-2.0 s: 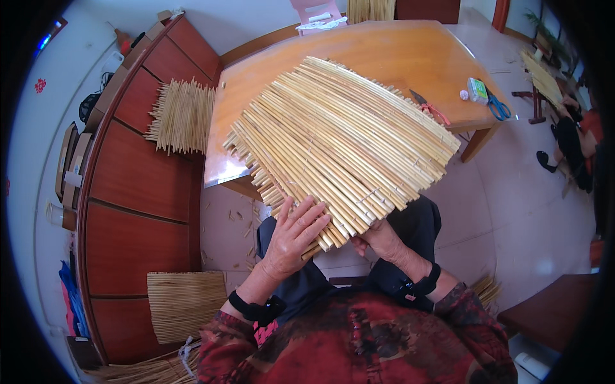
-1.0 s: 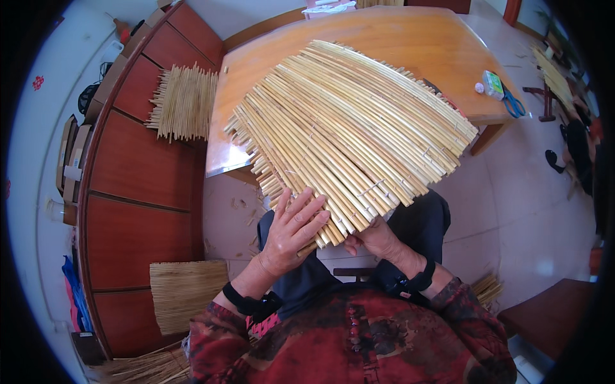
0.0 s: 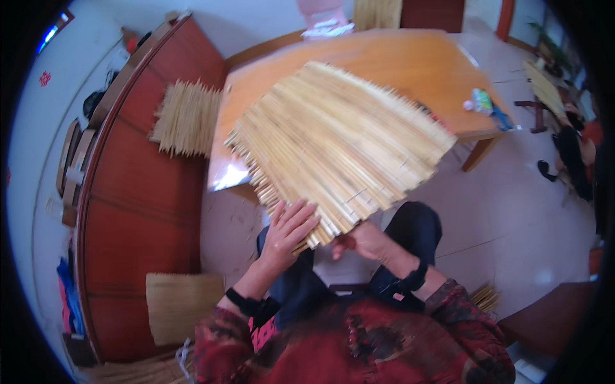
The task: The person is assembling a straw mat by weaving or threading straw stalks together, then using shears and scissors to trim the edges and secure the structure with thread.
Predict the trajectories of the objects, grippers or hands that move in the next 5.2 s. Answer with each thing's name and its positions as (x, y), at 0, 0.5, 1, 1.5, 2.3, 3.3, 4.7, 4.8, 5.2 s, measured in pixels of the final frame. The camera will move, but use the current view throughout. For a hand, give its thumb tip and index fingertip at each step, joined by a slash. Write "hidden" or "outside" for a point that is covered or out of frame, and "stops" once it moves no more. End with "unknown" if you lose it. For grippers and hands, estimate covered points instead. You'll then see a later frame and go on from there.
woven straw mat: (334, 149) (314, 153) (300, 157) stops
orange-handled pliers: (431, 114) (431, 114) (405, 124) (334, 199) (240, 264) (240, 252) (229, 272) (227, 277) (220, 297)
left hand: (300, 242)/(309, 225) (278, 231)/(285, 214) (272, 263)/(267, 248) (338, 273)/(346, 266) (347, 258)/(361, 258) (345, 250)/(362, 252) (323, 232)/(332, 226) stops
right hand: (328, 227)/(319, 231) (395, 188)/(391, 190) (431, 126)/(436, 125) (413, 195)/(408, 189) (358, 248)/(354, 241) (349, 252)/(348, 236) (353, 249)/(347, 232) (352, 248)/(347, 231) (347, 244)/(343, 229)

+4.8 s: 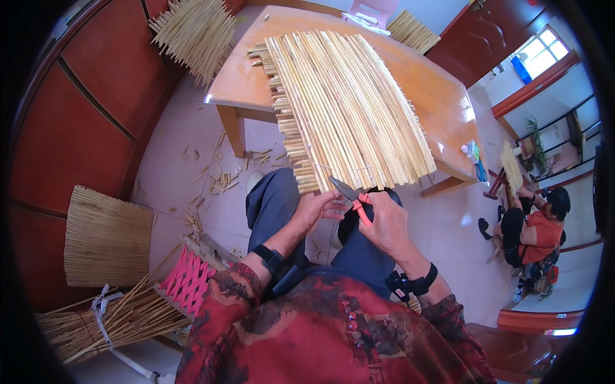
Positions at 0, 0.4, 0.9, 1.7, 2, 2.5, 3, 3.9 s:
woven straw mat: (342, 109) (342, 109) (341, 103) stops
orange-handled pliers: (357, 200) (356, 201) (352, 193) (350, 190) (348, 191) (351, 187) (360, 164) (444, 144)
left hand: (333, 189)/(338, 188) (332, 187)/(340, 189) (331, 184)/(339, 192) (331, 188)/(339, 185) (332, 189)/(339, 185) (332, 188)/(339, 183) (333, 182)/(338, 178) (319, 184)/(323, 177)
right hand: (364, 215)/(368, 197) (364, 208)/(368, 194) (358, 205)/(363, 193) (359, 210)/(361, 189) (356, 208)/(359, 190) (357, 199)/(362, 187) (366, 174)/(372, 165) (439, 151)/(444, 152)

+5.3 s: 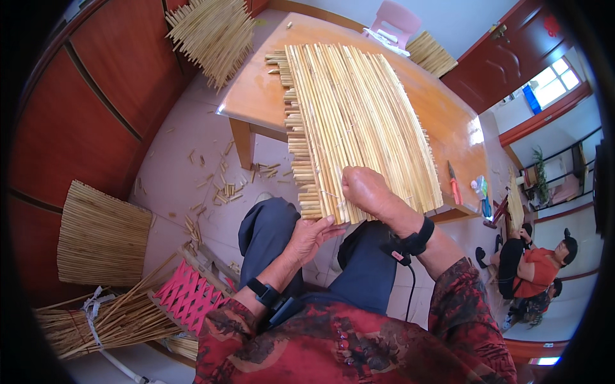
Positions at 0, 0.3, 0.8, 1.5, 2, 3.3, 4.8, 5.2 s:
right hand: (347, 186)/(350, 184) (345, 187)/(353, 184) (353, 185)/(351, 184) (360, 221)/(365, 218) (360, 208)/(364, 207) (331, 182)/(331, 182) (352, 213)/(345, 210) (351, 212)/(342, 209)

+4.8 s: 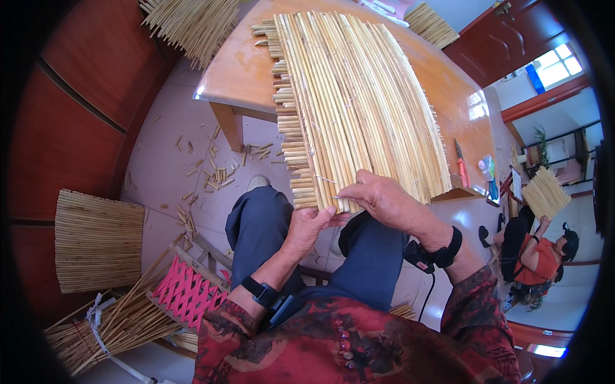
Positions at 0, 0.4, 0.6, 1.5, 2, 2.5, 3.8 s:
left hand: (332, 207)/(338, 199) (332, 207)/(338, 200) (333, 208)/(337, 200) (337, 208)/(341, 214) (318, 198)/(320, 206) (316, 196)/(324, 207) (315, 195)/(324, 202)
right hand: (354, 200)/(346, 196) (352, 199)/(342, 196) (352, 199)/(341, 198) (354, 203)/(354, 199) (368, 198)/(365, 195) (366, 203)/(367, 200) (346, 198)/(348, 195)

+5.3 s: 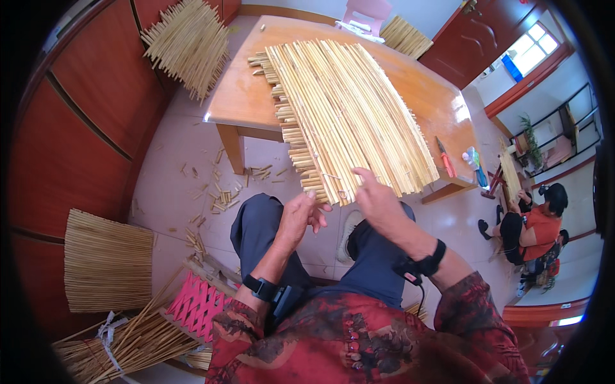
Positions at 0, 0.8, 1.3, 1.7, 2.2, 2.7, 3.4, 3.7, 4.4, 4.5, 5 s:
woven straw mat: (343, 119) (380, 93) (362, 80) (343, 108) (335, 126) (307, 131) (305, 127) (309, 131) stops
orange-handled pliers: (444, 155) (444, 155) (444, 155) (444, 155) (444, 155) (444, 155) (428, 153) (439, 164) (396, 216) (397, 215) (394, 211)
left hand: (308, 193)/(323, 199) (295, 147)/(289, 110) (299, 168)/(292, 147) (283, 186)/(277, 170) (324, 211)/(330, 179) (313, 211)/(327, 191) (300, 229)/(312, 205) (345, 240)/(350, 227) (392, 220)/(394, 228) stops
right hand: (365, 198)/(368, 171) (436, 155)/(443, 140) (464, 145)/(462, 136) (433, 161)/(432, 150) (399, 173)/(394, 166) (353, 192)/(339, 188) (433, 158)/(433, 157) (438, 172)/(433, 173) (400, 225)/(400, 218) (400, 223)/(400, 216) (399, 217)/(399, 212)

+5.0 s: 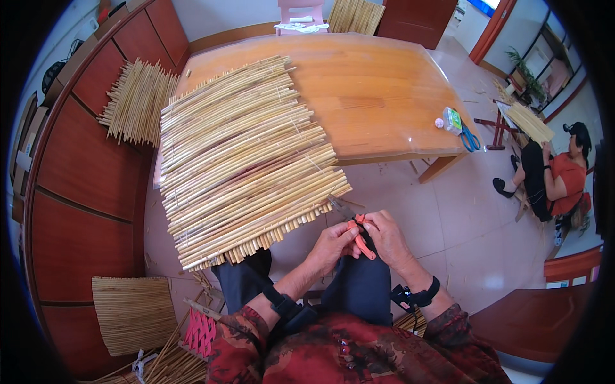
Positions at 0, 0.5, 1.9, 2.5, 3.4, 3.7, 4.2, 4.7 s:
woven straw mat: (246, 161) (246, 161) (246, 168) (239, 160) (243, 152) (252, 144) (238, 155) (246, 153)
orange-handled pliers: (353, 223) (352, 218) (349, 217) (356, 201) (413, 134) (419, 117) (411, 119) (411, 119)
blue-handled scissors: (468, 136) (468, 136) (468, 136) (468, 136) (468, 136) (468, 136) (457, 129) (473, 147)
left hand: (355, 228)/(362, 234) (354, 225)/(364, 226) (317, 204)/(319, 197) (316, 213)/(326, 216) (301, 212)/(302, 214) (297, 224)/(298, 221) (289, 226)/(291, 225) (296, 226)/(298, 222)
right hand: (368, 224)/(366, 218) (356, 241)/(365, 216) (359, 234)/(366, 218) (363, 222)/(369, 205) (409, 143)/(413, 138) (404, 133)/(412, 127) (463, 138)/(468, 141) (472, 159)/(475, 152)

